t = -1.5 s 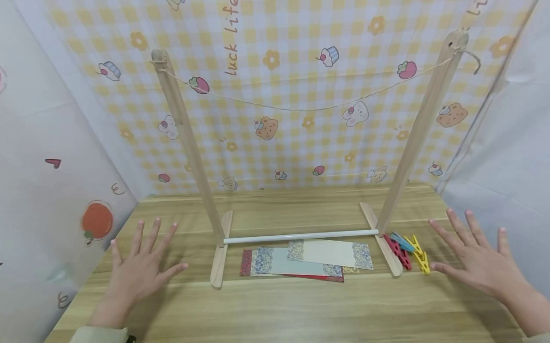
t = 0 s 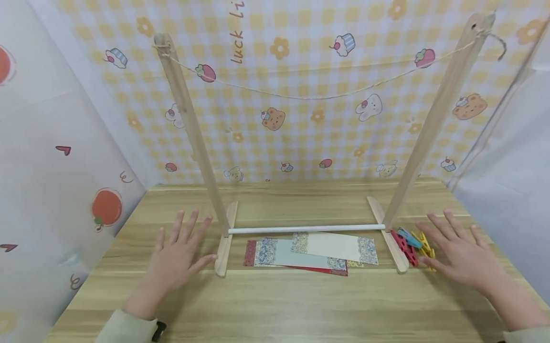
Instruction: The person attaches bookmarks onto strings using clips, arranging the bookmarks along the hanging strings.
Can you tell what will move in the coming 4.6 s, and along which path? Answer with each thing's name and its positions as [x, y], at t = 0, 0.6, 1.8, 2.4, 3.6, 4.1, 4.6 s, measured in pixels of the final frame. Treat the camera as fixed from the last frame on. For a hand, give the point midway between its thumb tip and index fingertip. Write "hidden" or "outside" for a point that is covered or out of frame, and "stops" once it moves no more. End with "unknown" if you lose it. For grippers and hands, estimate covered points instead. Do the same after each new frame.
left hand: [208, 237] [222, 242] [264, 242] [292, 245] [315, 252] [317, 251] [320, 251]
right hand: [417, 241] [406, 242] [402, 241] [401, 238] [401, 240] [403, 238] [405, 230]

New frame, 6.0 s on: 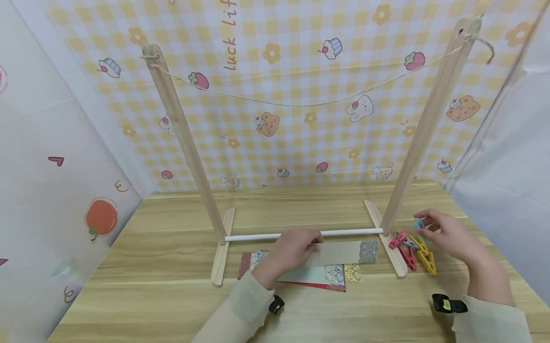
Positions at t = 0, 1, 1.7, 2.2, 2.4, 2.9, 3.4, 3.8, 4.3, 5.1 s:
cream bookmark with patterned ends: [335, 253] [331, 245] [320, 233] [311, 223] [299, 221] [280, 220] [253, 217] [240, 211] [228, 199] [212, 174]
light blue plastic clip: [419, 225] [416, 219] [412, 217] [395, 218] [382, 216] [350, 211] [320, 197] [298, 188] [279, 177] [243, 134]
left hand: [320, 249] [309, 246] [297, 235] [286, 228] [276, 226] [256, 228] [229, 225] [216, 223] [203, 212] [190, 193]
right hand: [415, 225] [410, 219] [406, 217] [388, 217] [374, 219] [344, 213] [314, 199] [293, 189] [275, 175] [239, 128]

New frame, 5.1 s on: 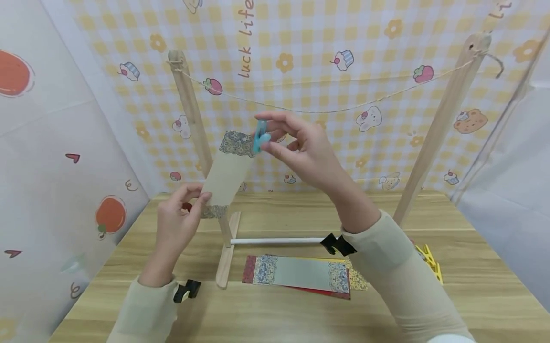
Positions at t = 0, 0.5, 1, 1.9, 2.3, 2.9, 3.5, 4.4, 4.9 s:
cream bookmark with patterned ends: [226, 175] [223, 166] [221, 157] [224, 150] [224, 150] [225, 148] [225, 151] [234, 162] [234, 162]
light blue plastic clip: [260, 137] [246, 120] [239, 100] [236, 84] [236, 78] [229, 83] [225, 88] [229, 106] [229, 106]
left hand: [203, 193] [201, 186] [203, 180] [209, 174] [208, 172] [209, 171] [210, 172] [212, 189] [213, 204]
right hand: [256, 131] [242, 111] [237, 89] [233, 72] [231, 67] [223, 70] [218, 73] [257, 101] [279, 122]

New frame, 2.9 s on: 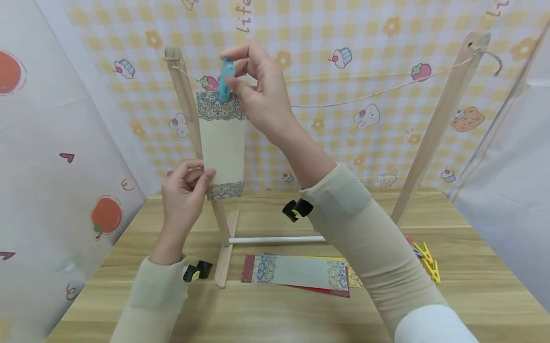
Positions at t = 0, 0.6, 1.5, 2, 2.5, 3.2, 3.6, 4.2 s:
cream bookmark with patterned ends: [223, 147] [222, 150] [232, 160] stops
light blue plastic clip: [226, 81] [223, 86] [226, 103] stops
left hand: [206, 170] [208, 171] [209, 188] [211, 203] [221, 215] [249, 231] [270, 242] [287, 255]
right hand: [220, 66] [215, 69] [254, 98] [277, 119] [312, 146] [388, 178] [416, 191] [417, 212]

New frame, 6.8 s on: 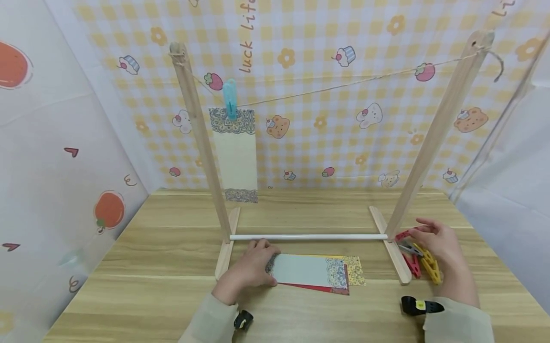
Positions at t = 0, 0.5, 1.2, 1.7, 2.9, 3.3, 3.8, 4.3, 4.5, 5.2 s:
pale blue bookmark with patterned ends: [300, 270] [298, 267] [298, 272] [300, 274] [297, 259] [291, 248] [288, 230] [285, 218] [285, 214] [276, 199]
red plastic clip: [403, 235] [409, 234] [420, 222] [418, 217] [395, 205] [366, 203] [347, 189] [330, 174] [324, 169] [305, 145]
left hand: [276, 270] [275, 267] [273, 264] [273, 270] [271, 259] [262, 253] [256, 242] [253, 236] [253, 234] [242, 222]
right hand: [413, 225] [409, 223] [421, 214] [422, 213] [390, 201] [360, 201] [340, 188] [323, 173] [317, 166] [298, 140]

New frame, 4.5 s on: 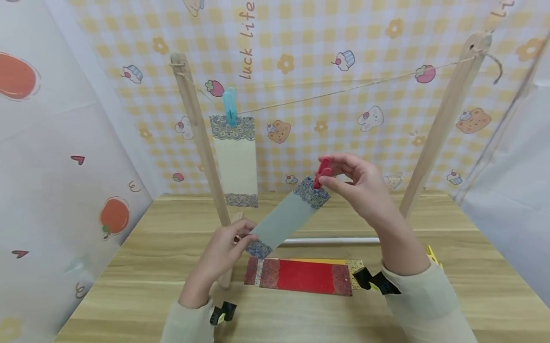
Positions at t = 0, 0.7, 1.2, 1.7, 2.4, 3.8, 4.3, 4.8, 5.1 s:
pale blue bookmark with patterned ends: [286, 218] [276, 203] [267, 190] [262, 182] [257, 173] [258, 169] [261, 169] [262, 168] [268, 168]
red plastic clip: [322, 173] [303, 150] [288, 133] [277, 114] [268, 91] [266, 110] stops
left hand: [254, 238] [244, 226] [239, 218] [238, 210] [238, 204] [243, 200] [249, 201] [252, 205] [253, 209]
right hand: [316, 170] [298, 144] [283, 129] [271, 110] [262, 83] [259, 103] [256, 104] [260, 104] [271, 101]

